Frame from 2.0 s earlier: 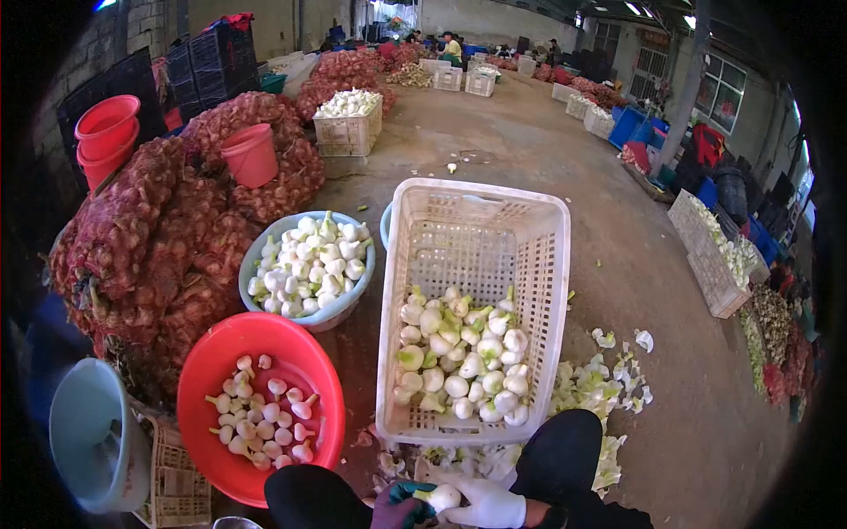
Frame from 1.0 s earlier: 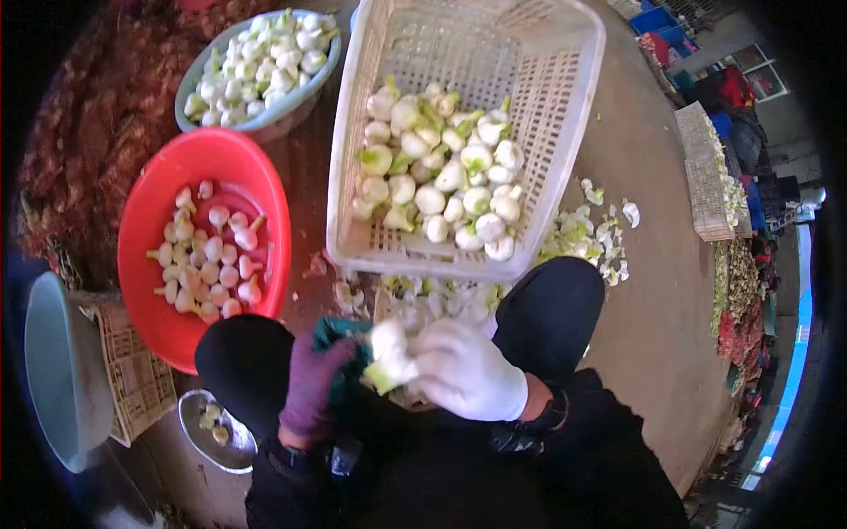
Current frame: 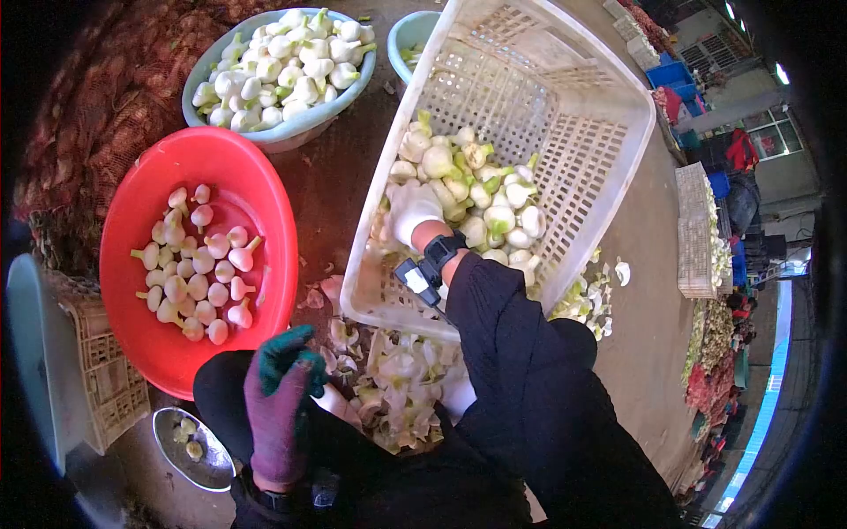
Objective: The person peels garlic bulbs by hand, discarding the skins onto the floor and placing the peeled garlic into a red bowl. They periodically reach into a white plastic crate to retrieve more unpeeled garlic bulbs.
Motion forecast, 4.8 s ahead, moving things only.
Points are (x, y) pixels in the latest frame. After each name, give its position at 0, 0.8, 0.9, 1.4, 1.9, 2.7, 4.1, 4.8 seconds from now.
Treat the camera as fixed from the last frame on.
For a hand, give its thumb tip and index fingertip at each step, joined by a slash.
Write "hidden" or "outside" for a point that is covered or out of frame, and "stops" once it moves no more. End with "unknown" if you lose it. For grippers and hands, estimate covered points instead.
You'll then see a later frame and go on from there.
white garlic bulb: hidden (413, 398) (413, 407) (415, 410) (428, 425) (380, 385) (167, 210) (167, 210)
white garlic bulb: hidden hidden hidden hidden hidden hidden (427, 365) (429, 431)
left hand: (309, 360)/(304, 330) (408, 420)/(406, 400) (408, 424)/(407, 404) (396, 434)/(406, 415) (396, 436)/(403, 411) (350, 397)/(356, 394) (406, 385)/(400, 357) (395, 436)/(408, 409)
right hand: (389, 212)/(394, 195) (422, 439)/(431, 390) (423, 448)/(428, 401) (415, 459)/(426, 404) (446, 465)/(414, 441) (429, 505)/(420, 499) (422, 394)/(431, 339) (420, 449)/(425, 409)

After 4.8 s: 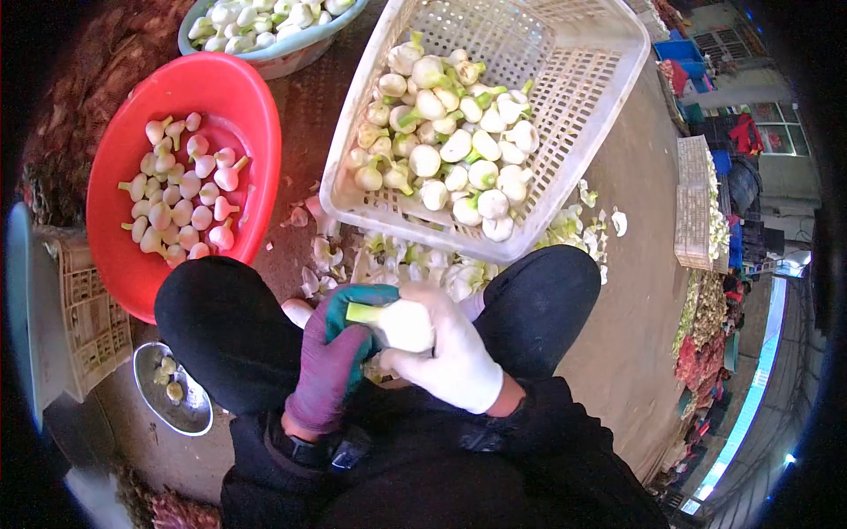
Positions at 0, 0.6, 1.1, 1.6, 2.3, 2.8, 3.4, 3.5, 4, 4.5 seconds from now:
white garlic bulb: (405, 325) (407, 336) (365, 318) (190, 162) hidden hidden hidden hidden hidden hidden
white garlic bulb: (425, 161) (425, 161) (425, 161) (425, 161) (425, 161) (419, 219) (409, 315) (405, 331) (396, 330) (410, 356)
left hand: (365, 330)/(382, 295) (372, 336)/(376, 302) (337, 289)/(345, 287) (172, 213)/(183, 203) (355, 269)/(361, 249) (350, 284)/(356, 263) (381, 304)/(382, 283) (384, 312)/(385, 290) (363, 319)/(372, 303) (354, 316)/(364, 283)
right hand: (395, 353)/(401, 295) (400, 349)/(392, 307) (417, 383)/(412, 372) (429, 274)/(435, 248) (435, 159)/(435, 145) (407, 174)/(412, 165) (400, 342)/(408, 275) (397, 355)/(402, 295) (389, 353)/(397, 294) (423, 371)/(378, 325)

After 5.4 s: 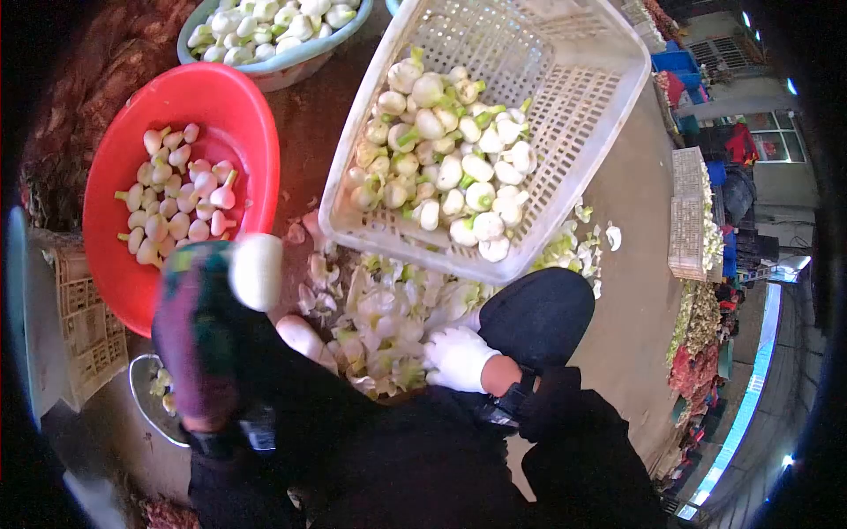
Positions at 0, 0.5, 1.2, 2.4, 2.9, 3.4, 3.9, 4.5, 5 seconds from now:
white garlic bulb: (427, 90) (411, 155) (382, 289) (408, 369) (371, 348) (367, 339) (335, 307) hidden hidden
left hand: (231, 259)/(226, 249) (283, 259)/(279, 229) (359, 298)/(362, 272) (347, 353)/(356, 313) (340, 348)/(347, 324) (356, 349)/(352, 322) (291, 287)/(298, 290) (263, 269)/(259, 240) (370, 281)/(367, 260)
right hand: (434, 371)/(439, 360) (426, 95)/(430, 84) (397, 312)/(396, 259) (408, 399)/(381, 366) (418, 370)/(403, 349) (391, 358)/(385, 340) (427, 388)/(428, 382) (408, 160)/(413, 154) (405, 248)/(404, 202)

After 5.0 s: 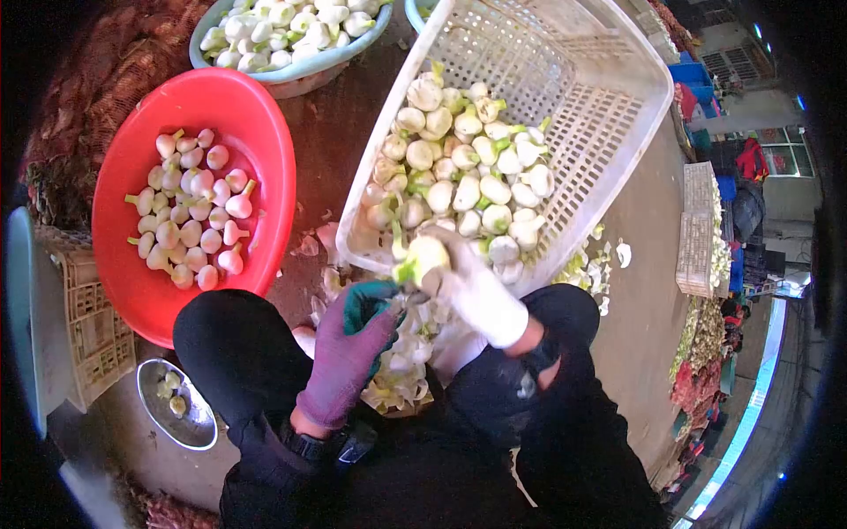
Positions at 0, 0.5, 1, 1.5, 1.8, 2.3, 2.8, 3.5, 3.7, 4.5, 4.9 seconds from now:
white garlic bulb: (425, 261) (420, 347) (404, 344) (387, 375) (388, 385) (392, 383) (385, 391) (394, 400) (398, 394) (381, 400) (374, 381)
left hand: (390, 312)/(386, 290) (399, 359)/(397, 352) (417, 377)/(391, 320) (381, 395)/(384, 332) (405, 410)/(393, 332) (414, 412)/(385, 337) (407, 421)/(393, 357) (402, 422)/(401, 354) (407, 421)/(406, 356) (364, 390)/(382, 338) (345, 367)/(372, 339)
right hand: (425, 281)/(424, 231) (409, 387)/(420, 321) (407, 366)/(414, 348) (439, 370)/(438, 344) (407, 399)/(404, 365) (417, 381)/(424, 370) (432, 370)/(439, 358) (413, 377)/(417, 367) (422, 374)/(421, 366) (402, 405)/(405, 383) (382, 468)/(388, 457)

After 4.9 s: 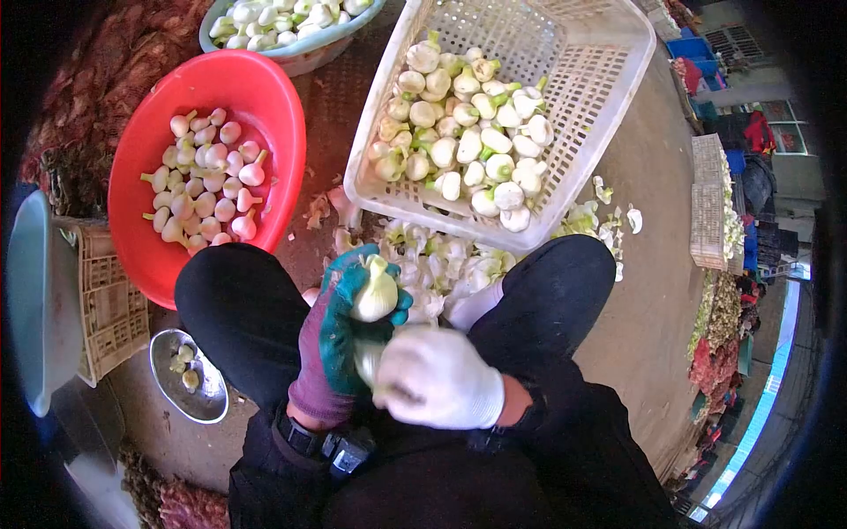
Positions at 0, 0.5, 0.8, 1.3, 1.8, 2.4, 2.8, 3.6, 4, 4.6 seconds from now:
white garlic bulb: (375, 292) (404, 292) (415, 297) (415, 336) (238, 193) hidden hidden hidden hidden hidden
white garlic bulb: hidden hidden hidden hidden hidden hidden (412, 247) (421, 314) (428, 350) (406, 301)
left hand: (345, 274)/(373, 252) (403, 327)/(388, 252) (404, 331)/(395, 299) (375, 303)/(360, 284) (397, 322)/(392, 294) (383, 304)/(377, 262) (387, 244)/(392, 230) (372, 303)/(381, 286) (382, 305)/(388, 281) (361, 285)/(369, 288)
right hand: (383, 396)/(389, 380) (419, 317)/(433, 293) (428, 326)/(439, 307) (440, 364)/(437, 343) (306, 294)/(290, 238) (446, 160)/(441, 137) (412, 272)/(396, 212) (412, 340)/(409, 270) (454, 335)/(389, 343) (434, 317)/(427, 300)

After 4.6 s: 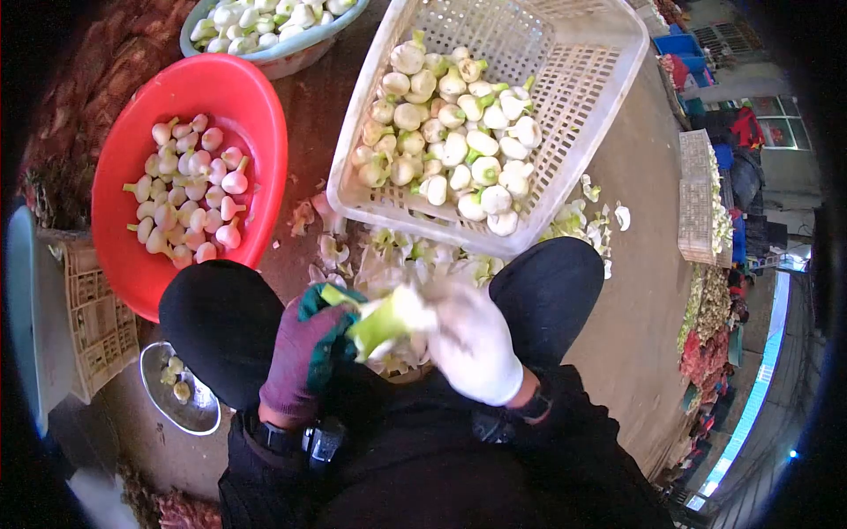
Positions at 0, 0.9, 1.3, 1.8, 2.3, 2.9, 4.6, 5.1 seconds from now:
small white garlic bulb: hidden hidden (370, 194) (372, 280) (374, 319) (358, 314) (178, 195) hidden
left hand: (348, 302)/(356, 304) (226, 238)/(220, 212) (337, 254)/(326, 219) (376, 301)/(361, 257) (378, 336)/(377, 294) (366, 336)/(364, 285) (158, 243)/(186, 197) (274, 256)/(301, 231)
right hand: (423, 335)/(415, 318) (368, 180)/(376, 175) (380, 190)/(365, 182) (398, 286)/(393, 260) (405, 315)/(406, 315) (392, 319)/(389, 312) (413, 244)/(424, 233) (361, 161)/(365, 155)

